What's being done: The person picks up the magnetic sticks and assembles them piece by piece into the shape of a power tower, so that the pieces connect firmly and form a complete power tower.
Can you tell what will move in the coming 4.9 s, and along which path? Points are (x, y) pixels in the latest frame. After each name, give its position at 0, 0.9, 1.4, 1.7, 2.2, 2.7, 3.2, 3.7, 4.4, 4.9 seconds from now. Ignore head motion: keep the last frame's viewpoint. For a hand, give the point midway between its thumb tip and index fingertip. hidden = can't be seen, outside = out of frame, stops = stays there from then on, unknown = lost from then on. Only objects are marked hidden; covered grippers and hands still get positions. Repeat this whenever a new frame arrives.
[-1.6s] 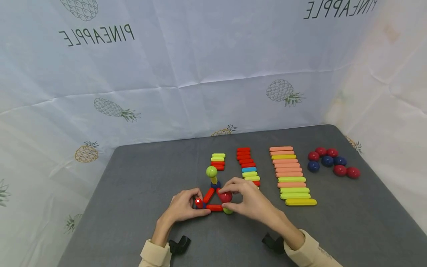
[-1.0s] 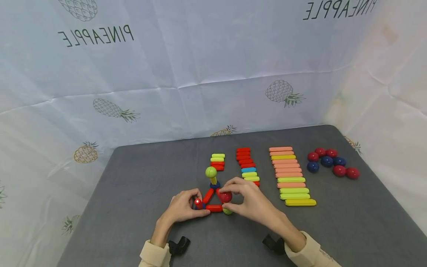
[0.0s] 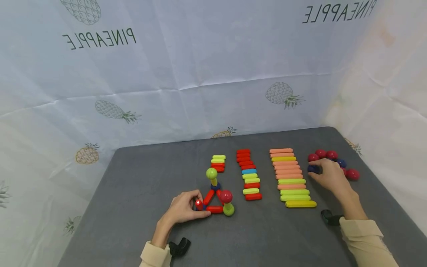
blue magnetic ball: (314, 168) (272, 161) (214, 183) (196, 200) (193, 200) (196, 201) (198, 199) stops
long yellow magnetic stick: (301, 204) (301, 204) (301, 204) (301, 204) (301, 204) (301, 204) (298, 204) (295, 204) (294, 205) (293, 207)
left hand: (204, 211) (206, 211) (203, 210) (200, 211) (197, 213) (197, 214) (201, 214) (201, 207) (199, 203) (200, 202)
right hand: (312, 171) (271, 164) (210, 190) (191, 204) (189, 204) (192, 205) (264, 191) (294, 211) (293, 212) (288, 212)

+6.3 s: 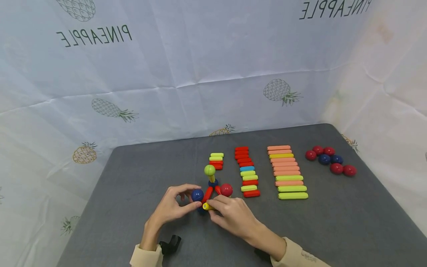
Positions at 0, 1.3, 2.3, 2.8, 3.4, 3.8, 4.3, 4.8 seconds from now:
magnetic stick and ball tower: (213, 194) (213, 195) (207, 197) (205, 192) (205, 192) (204, 188) (202, 185) (201, 184)
red magnetic ball: (226, 190) (227, 188) (207, 205) (197, 200) (195, 201) (190, 194) (184, 189) (185, 188)
blue magnetic ball: (197, 195) (197, 197) (191, 181) (194, 173) (194, 173) (196, 167) (197, 165) (197, 164)
long yellow magnetic stick: (209, 207) (215, 200) (197, 196) (196, 187) (196, 187) (196, 184) (195, 182) (195, 180)
long lime magnetic stick: (293, 196) (293, 196) (293, 196) (293, 196) (293, 196) (286, 194) (250, 191) (195, 196)
left hand: (199, 199) (200, 201) (200, 216) (199, 212) (199, 212) (195, 205) (189, 201) (189, 201)
right hand: (208, 212) (232, 215) (209, 222) (202, 216) (271, 198) (288, 202) (247, 198) (196, 201)

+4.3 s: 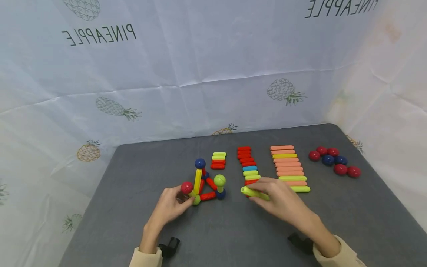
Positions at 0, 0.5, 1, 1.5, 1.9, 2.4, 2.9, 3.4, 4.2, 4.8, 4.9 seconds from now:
magnetic stick and ball tower: (205, 185) (204, 183) (204, 183) (204, 183) (205, 183) (205, 185) (207, 190) (204, 200) (207, 190) stops
red magnetic ball: (187, 188) (187, 187) (188, 187) (188, 188) (190, 188) (189, 189) (188, 180) (196, 178) (202, 169) stops
blue magnetic ball: (200, 164) (200, 164) (200, 164) (200, 164) (200, 164) (200, 164) (214, 171) (219, 192) (221, 187) stops
long yellow magnetic stick: (197, 182) (198, 180) (198, 180) (198, 180) (198, 180) (198, 180) (204, 180) (208, 190) (211, 183) stops
long lime magnetic stick: (254, 193) (199, 195) (198, 191) (197, 190) (200, 189) (206, 191) (198, 191) (198, 198) (201, 187) (201, 183) (201, 183)
long lime magnetic stick: (300, 189) (300, 189) (300, 189) (300, 189) (300, 189) (300, 189) (300, 189) (300, 189) (287, 189) (274, 186) (261, 190)
left hand: (192, 200) (192, 201) (191, 201) (190, 202) (191, 202) (196, 200) (191, 195) (189, 203) (197, 211) (197, 203) (197, 202)
right hand: (249, 198) (198, 200) (199, 195) (200, 194) (199, 193) (221, 185) (212, 213) (214, 229) (286, 192) (269, 191) (255, 194)

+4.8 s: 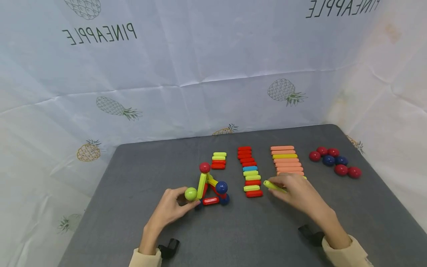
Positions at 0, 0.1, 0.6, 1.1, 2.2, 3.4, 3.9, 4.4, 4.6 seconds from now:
long lime magnetic stick: (274, 186) (262, 190) (202, 202) (200, 196) (209, 195) stops
short red magnetic stick: (218, 167) (218, 167) (218, 167) (218, 167) (218, 166) (219, 164) (208, 185) (207, 190) (207, 190)
left hand: (197, 203) (197, 203) (197, 201) (196, 200) (199, 204) (196, 195) stops
right hand: (269, 191) (256, 194) (201, 207) (200, 201) (214, 168) (215, 169) (202, 191) (202, 196) (202, 195)

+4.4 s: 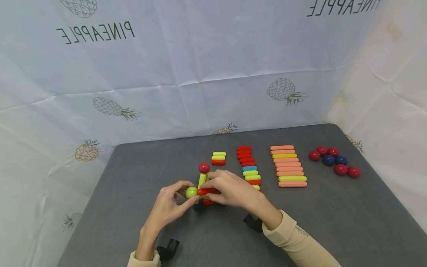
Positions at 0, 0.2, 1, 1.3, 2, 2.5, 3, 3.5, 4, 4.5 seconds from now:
red magnetic ball: (204, 168) (204, 168) (204, 168) (209, 170) (212, 169) (218, 174) (221, 178) stops
blue magnetic ball: (222, 188) (222, 188) (222, 188) (215, 196) (204, 196) (201, 200) (194, 196) stops
long yellow magnetic stick: hidden hidden (212, 182) (213, 186) (211, 187) (212, 192) stops
long lime magnetic stick: (209, 197) (209, 197) (210, 197) (204, 200) (194, 192) hidden hidden hidden hidden hidden
short red magnetic stick: (207, 191) (207, 191) (207, 191) (201, 192) (194, 186) (195, 186) (195, 182) stops
short red magnetic stick: (218, 162) (218, 162) (218, 162) (216, 164) (219, 163) (220, 159) (210, 179) (209, 185) stops
left hand: (195, 196) (195, 196) (199, 209) (193, 203) (197, 199) (201, 198) (200, 199) (191, 198) (193, 203) (194, 203)
right hand: (202, 197) (202, 197) (215, 162) (215, 168) (218, 166) (217, 163) (209, 186) (208, 190) (207, 192) (210, 189)

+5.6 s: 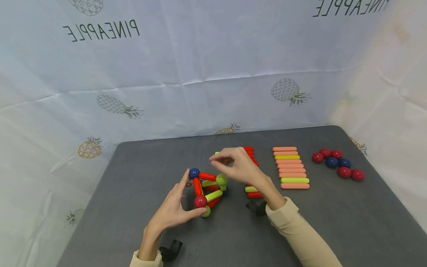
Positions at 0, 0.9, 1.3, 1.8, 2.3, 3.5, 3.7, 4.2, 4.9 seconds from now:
magnetic stick and ball tower: (207, 191) (208, 190) (209, 188) (206, 190) (205, 190) (211, 197) (212, 198) (214, 196) (216, 196)
red magnetic ball: (200, 202) (199, 199) (198, 198) (198, 198) (199, 199) (221, 207) (222, 207) (227, 203) (229, 200)
blue magnetic ball: (194, 174) (195, 171) (197, 170) (197, 169) (197, 170) (193, 194) (192, 196) (196, 197) (198, 197)
short red magnetic stick: (207, 177) (208, 176) (209, 176) (206, 173) (205, 173) (205, 185) stops
short red magnetic stick: (197, 187) (198, 185) (198, 184) (198, 183) (199, 184) (207, 200) (207, 201) (211, 200) (213, 198)
short lime magnetic stick: hidden (223, 165) (212, 170) (209, 190) (207, 193) (219, 191) (219, 191) (221, 188) (222, 186)
short lime magnetic stick: (218, 153) (218, 153) (218, 153) (218, 153) (218, 153) (221, 164) (223, 160) (218, 154) (214, 166)
left hand: (196, 190) (196, 188) (197, 186) (197, 186) (197, 188) (207, 204) (206, 208) (209, 210) (211, 208)
right hand: (210, 169) (220, 167) (208, 175) (207, 195) (206, 197) (221, 164) (222, 161) (214, 157) (211, 169)

